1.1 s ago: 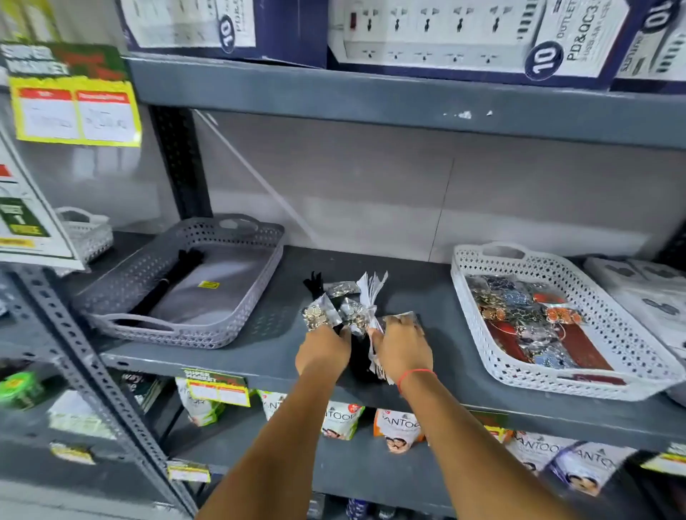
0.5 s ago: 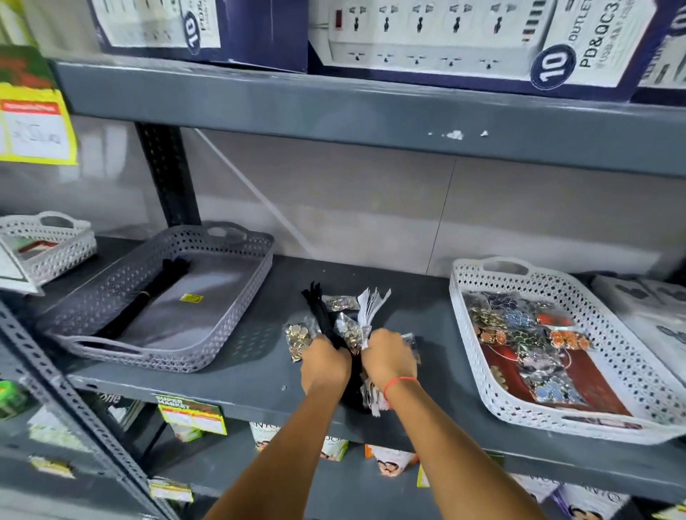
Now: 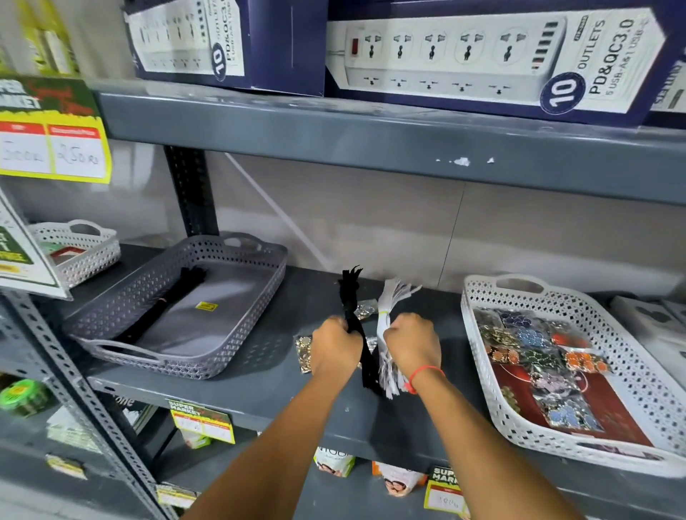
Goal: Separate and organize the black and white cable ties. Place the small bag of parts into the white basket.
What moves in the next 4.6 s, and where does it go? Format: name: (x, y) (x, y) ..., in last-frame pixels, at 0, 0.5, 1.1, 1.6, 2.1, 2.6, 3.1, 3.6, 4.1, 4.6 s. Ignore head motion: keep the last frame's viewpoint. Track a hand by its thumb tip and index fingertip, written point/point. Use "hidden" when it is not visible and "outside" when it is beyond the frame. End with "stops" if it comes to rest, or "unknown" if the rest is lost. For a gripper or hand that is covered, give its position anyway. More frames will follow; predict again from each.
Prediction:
bundle of black cable ties: (357, 330) (262, 330) (258, 340) stops
bundle of white cable ties: (387, 338) (283, 329) (277, 338) stops
clear bag of gold parts: (305, 353) (305, 353) (305, 353) (315, 370) (366, 400) stops
clear bag of pale gold parts: (412, 361) (412, 361) (412, 361) (402, 366) (433, 409) (427, 410) (427, 410) (427, 410) (427, 410) (434, 412)
clear bag of silvery parts: (370, 345) (370, 345) (370, 345) (370, 345) (370, 345) (370, 345) (345, 351) (367, 352) (376, 358) (376, 358)
small clear bag of blue parts: (366, 310) (366, 310) (366, 310) (366, 310) (366, 310) (366, 310) (357, 311) (416, 340) (431, 367) (431, 367)
left hand: (346, 332)/(351, 340) (246, 330)/(247, 334) (284, 328)/(292, 320) (321, 363)/(315, 351) (356, 392)/(355, 389) (353, 337)/(330, 328) (338, 347)/(331, 348) (356, 356)/(349, 349) (359, 379)/(332, 359) (353, 398)/(342, 390)
right hand: (393, 333)/(390, 340) (289, 325)/(288, 327) (346, 334)/(338, 335) (400, 373)/(409, 371) (443, 419)/(442, 405) (400, 329)/(405, 318) (353, 309)/(366, 312) (419, 340)/(427, 325) (434, 385)/(461, 362) (427, 422)/(441, 411)

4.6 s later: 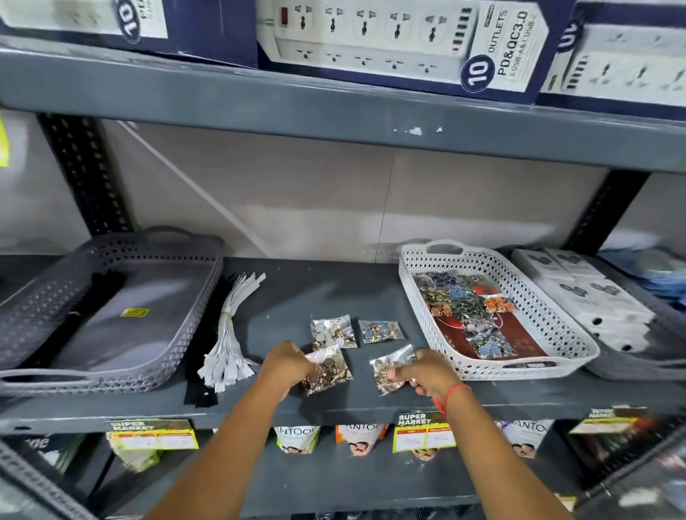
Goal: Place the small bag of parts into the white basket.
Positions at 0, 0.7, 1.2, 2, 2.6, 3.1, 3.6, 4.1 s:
clear bag of gold parts: (327, 369) (459, 308) (464, 318) (460, 319) (460, 319) hidden hidden hidden
clear bag of pale gold parts: (392, 369) (512, 304) (500, 321) (513, 321) (513, 321) hidden hidden hidden
clear bag of silvery parts: (332, 331) (332, 331) (332, 331) (334, 334) (345, 306) (478, 317) (479, 343) hidden
small clear bag of blue parts: (381, 331) (381, 331) (381, 331) (372, 331) (387, 316) (528, 318) (521, 340) (537, 340)
left hand: (317, 373)/(305, 368) (435, 307)/(437, 298) (434, 302)/(429, 281) (322, 335)/(305, 324) (332, 315)/(324, 305) (454, 315)/(453, 301) (445, 330)/(436, 319) (263, 295)/(267, 296)
right hand: (387, 379)/(398, 366) (511, 311)/(511, 299) (512, 319)/(511, 311) (371, 323)/(378, 321) (385, 315)/(393, 287) (534, 324)/(530, 315) (531, 334)/(521, 314) (375, 281)/(370, 280)

